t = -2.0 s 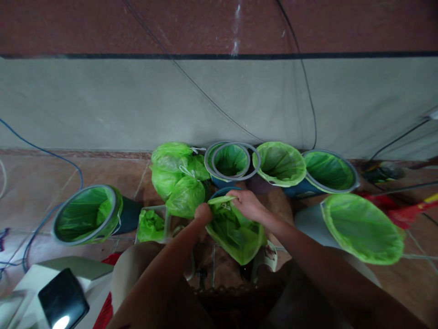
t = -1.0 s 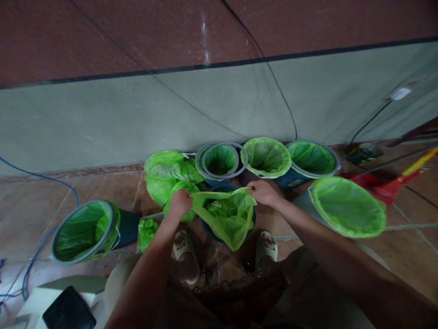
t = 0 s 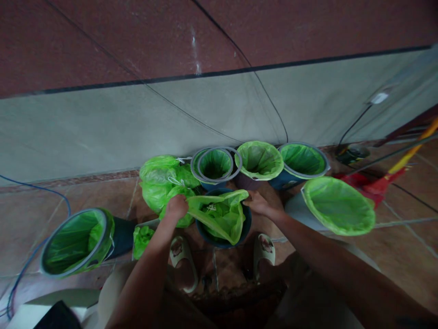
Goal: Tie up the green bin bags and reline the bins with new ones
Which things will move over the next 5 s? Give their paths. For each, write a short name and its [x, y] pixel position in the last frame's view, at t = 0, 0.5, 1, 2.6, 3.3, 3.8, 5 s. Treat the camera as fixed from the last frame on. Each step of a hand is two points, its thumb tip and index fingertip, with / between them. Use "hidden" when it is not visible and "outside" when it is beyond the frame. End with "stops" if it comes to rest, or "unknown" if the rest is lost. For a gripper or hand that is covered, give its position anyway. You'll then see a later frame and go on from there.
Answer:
left hand: [185, 201]/[185, 204] [181, 206]/[184, 206] [205, 182]/[204, 178] [237, 205]/[236, 209] [220, 191]/[220, 193] [214, 198]/[219, 199] [216, 192]/[221, 192]
right hand: [242, 203]/[239, 198] [250, 200]/[254, 203] [243, 173]/[242, 177] [222, 167]/[221, 163] [219, 200]/[224, 207] [218, 190]/[220, 196] [219, 192]/[215, 193]

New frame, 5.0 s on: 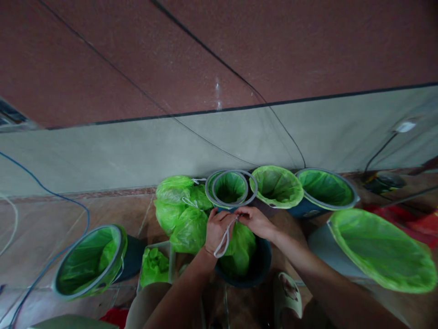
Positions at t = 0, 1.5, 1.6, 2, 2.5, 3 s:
left hand: [235, 220]/[240, 220] [223, 221]/[223, 231] unknown
right hand: [238, 219]/[233, 221] [247, 214]/[244, 215] [245, 214]/[242, 214] [237, 218]/[235, 219] [235, 215]/[233, 220] [241, 225]/[241, 228]

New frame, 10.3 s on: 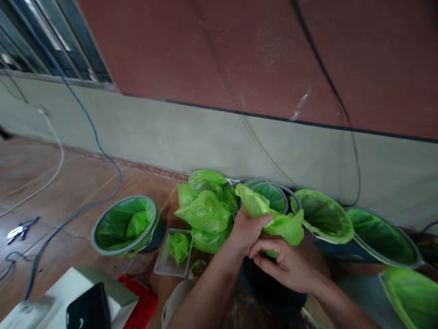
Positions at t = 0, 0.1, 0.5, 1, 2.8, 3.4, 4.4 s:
empty green bin bag: [275, 218] [281, 231] [295, 244] [314, 285] [315, 279] [304, 265] [300, 259]
left hand: [273, 213]/[268, 208] [267, 216]/[266, 212] [306, 231]/[299, 230] [273, 224]/[264, 222] [251, 230]/[246, 219] [233, 220]/[227, 206] [225, 217]/[225, 206]
right hand: [256, 259]/[253, 262] [271, 253]/[267, 256] [317, 263]/[324, 233] [383, 264]/[383, 268] [381, 287]/[392, 261] [402, 279]/[404, 276] [397, 267]/[387, 268]

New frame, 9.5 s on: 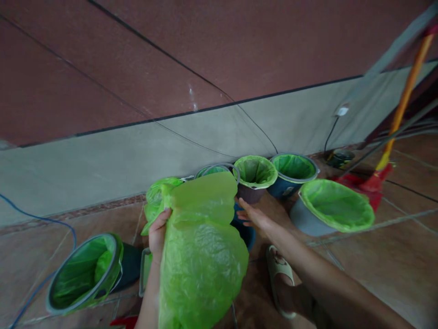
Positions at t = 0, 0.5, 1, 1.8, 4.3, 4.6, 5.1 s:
empty green bin bag: hidden [215, 247] [216, 230] [228, 194] [225, 227] [232, 236] [232, 232]
right hand: [242, 198]/[236, 204] [237, 201]/[222, 214] [264, 188]/[260, 192] [270, 187]/[272, 177] [246, 246]/[241, 240] [231, 233]/[229, 235] [241, 217]/[242, 219]

